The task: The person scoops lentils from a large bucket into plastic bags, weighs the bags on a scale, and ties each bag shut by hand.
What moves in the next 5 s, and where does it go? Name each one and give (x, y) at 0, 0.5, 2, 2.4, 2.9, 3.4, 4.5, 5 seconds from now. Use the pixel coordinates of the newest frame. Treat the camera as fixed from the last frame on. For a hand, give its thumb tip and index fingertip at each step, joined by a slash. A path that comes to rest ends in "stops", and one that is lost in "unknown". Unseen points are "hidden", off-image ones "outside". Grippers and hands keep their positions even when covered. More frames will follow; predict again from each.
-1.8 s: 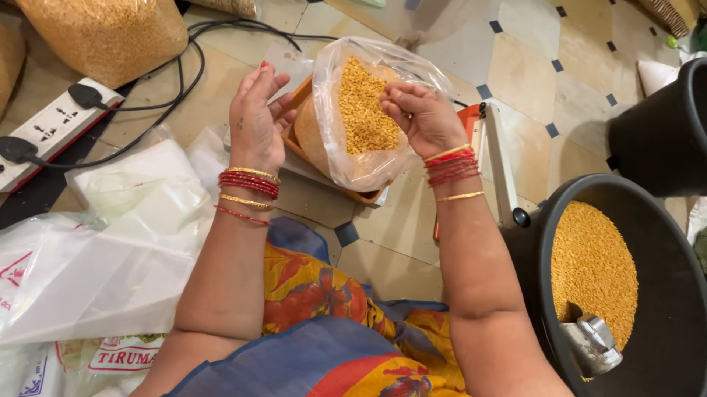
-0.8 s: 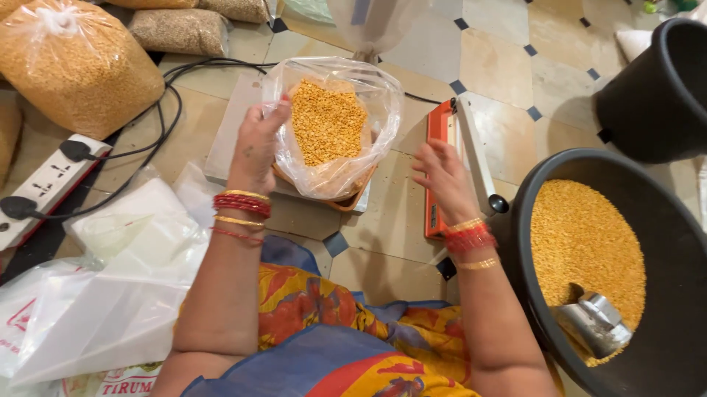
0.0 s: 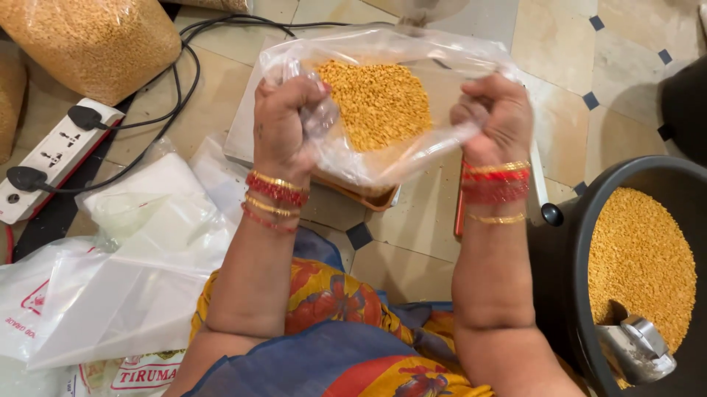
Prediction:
clear plastic bag filled with lentils: (376, 108) (458, 286) (483, 324) (433, 270) (430, 263) (424, 267) (427, 282) (429, 288)
left hand: (317, 86)/(303, 96) (429, 256)/(431, 228) (359, 268)/(341, 305) (404, 296)/(408, 244) (395, 237)/(393, 242) (378, 232)/(379, 242) (388, 260)/(397, 250) (392, 267)/(405, 256)
right hand: (474, 84)/(494, 82) (631, 269)/(664, 255) (658, 378)/(681, 391) (488, 308)/(506, 246) (502, 275)/(495, 271) (501, 264)/(489, 269) (491, 285)/(497, 285) (489, 286)/(497, 276)

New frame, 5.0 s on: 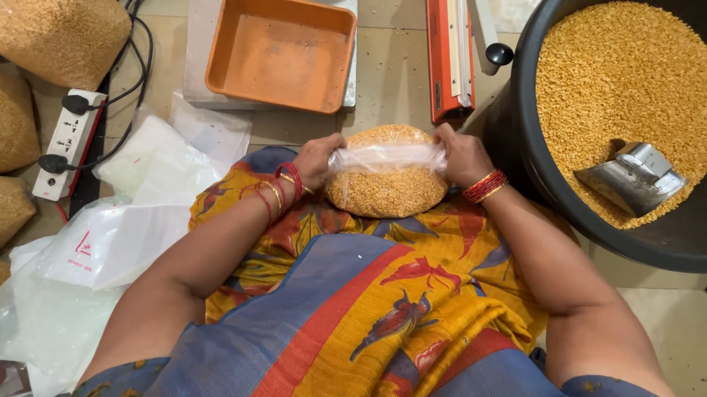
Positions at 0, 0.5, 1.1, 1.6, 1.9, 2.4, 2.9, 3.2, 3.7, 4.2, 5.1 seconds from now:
clear plastic bag filled with lentils: (387, 173) (382, 169) (375, 157) (370, 155) (371, 156) (367, 157) (362, 159) (368, 156) stops
left hand: (334, 160)/(341, 145) (337, 170)/(332, 157) (371, 154)/(380, 154) (378, 170)/(377, 179) (378, 169)/(384, 169) (380, 177)/(372, 165) (373, 170)/(376, 152) (379, 167)/(375, 159) (382, 161)/(377, 156) (384, 151)/(379, 151) (349, 127)/(355, 113)
right hand: (435, 152)/(438, 139) (427, 170)/(439, 157) (385, 206)/(383, 210) (389, 185)/(382, 193) (395, 172)/(394, 186) (367, 149)/(373, 148) (375, 141)/(384, 145) (400, 167)/(402, 158) (377, 191)/(388, 184) (389, 168)/(391, 191) (405, 186)/(415, 201)

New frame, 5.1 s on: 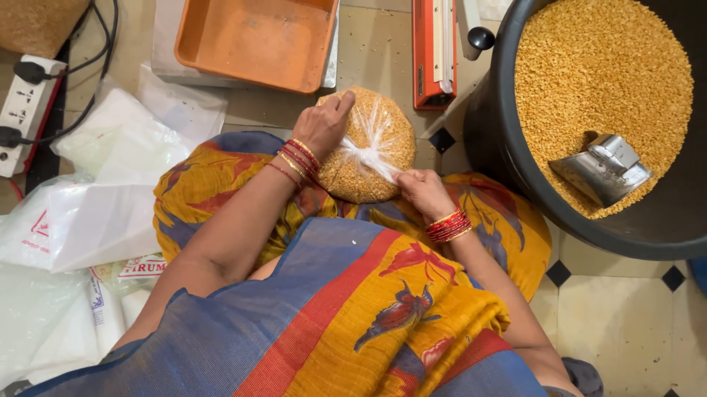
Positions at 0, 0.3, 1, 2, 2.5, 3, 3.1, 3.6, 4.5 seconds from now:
left hand: (342, 111)/(349, 97) (347, 162)/(329, 151) (358, 135)/(358, 139) (384, 167)/(380, 163) (381, 157)/(377, 139) (374, 162)/(368, 152) (375, 158)/(368, 150) (375, 151)/(375, 132) (370, 185)/(363, 192)
right hand: (397, 175)/(407, 191) (403, 164)/(404, 174) (398, 141)/(398, 158) (372, 137)/(376, 139) (382, 154)/(379, 141) (383, 135)/(378, 130) (383, 132)/(378, 126) (385, 134)/(383, 126) (377, 149)/(374, 141)

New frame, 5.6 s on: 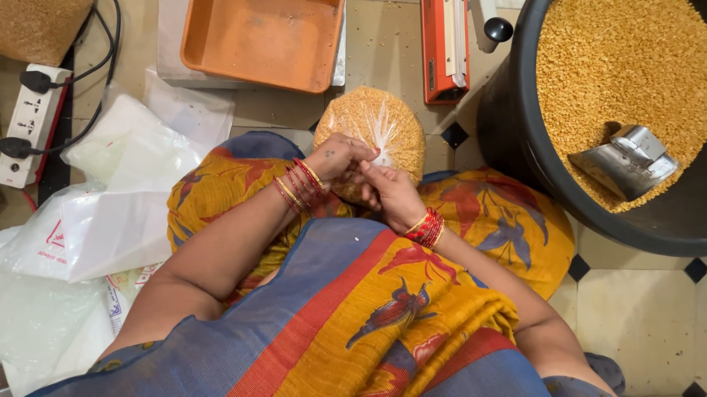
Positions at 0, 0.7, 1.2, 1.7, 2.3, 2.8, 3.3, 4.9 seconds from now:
clear plastic bag filled with lentils: (372, 141) (371, 144) (371, 141) (371, 147) (340, 156) hidden hidden hidden
left hand: (371, 153)/(372, 160) (368, 140)/(363, 142) (347, 125)/(340, 115) (306, 111)/(326, 125) (251, 122)/(282, 143) outside (102, 148)/(107, 143) unknown
right hand: (367, 166)/(362, 182) (370, 174)/(381, 194) (420, 136)/(416, 144) (415, 118)/(391, 121) (388, 104)/(358, 111) outside (369, 131)/(373, 118) (539, 172)/(567, 155)

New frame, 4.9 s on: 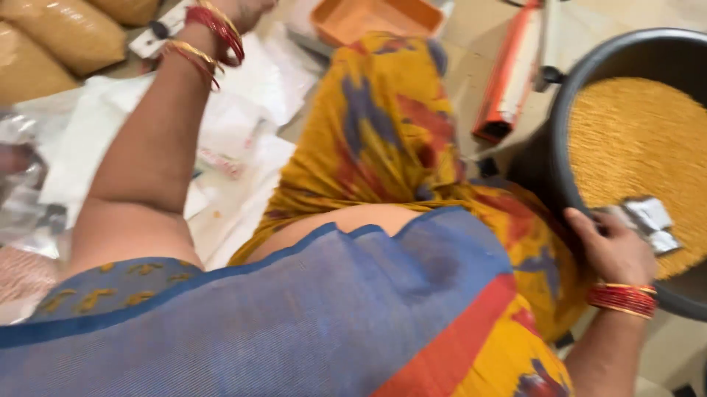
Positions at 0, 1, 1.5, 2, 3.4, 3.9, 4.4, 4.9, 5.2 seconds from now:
empty clear plastic bag: (226, 121) (198, 110) (169, 74) hidden (520, 132) (437, 111) (458, 110) (461, 106) (469, 119)
right hand: (568, 213)/(594, 215) (448, 158)/(469, 158) (452, 178)/(465, 177) (436, 199)/(442, 195) (694, 140)/(680, 114) (425, 134)/(456, 85) (499, 98)/(517, 94) (515, 146)/(518, 149) (525, 162)/(527, 150)

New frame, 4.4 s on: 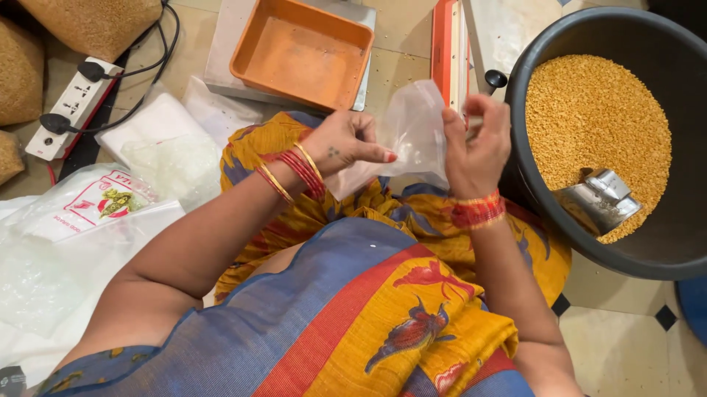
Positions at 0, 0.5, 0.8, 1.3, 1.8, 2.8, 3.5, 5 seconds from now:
empty clear plastic bag: (407, 138) (407, 125) (418, 133) (400, 156) (396, 151) (390, 153) (404, 166) (414, 186)
metal scoop: (597, 201) (597, 201) (597, 201) (597, 201) (597, 201) (597, 201) (597, 201) (567, 210)
left hand: (391, 162)/(371, 158) (367, 97)/(356, 109) (358, 100)/(361, 112) (376, 110)/(385, 141) (337, 125)/(339, 122) (377, 151)/(350, 116) (343, 174)/(360, 149) (367, 177)/(382, 146)
right hand: (444, 112)/(459, 101) (470, 140)/(473, 142) (483, 146)/(481, 134) (439, 148)/(448, 115) (439, 150)/(452, 132) (437, 167)/(425, 169) (470, 140)/(479, 133) (558, 193)/(575, 195)

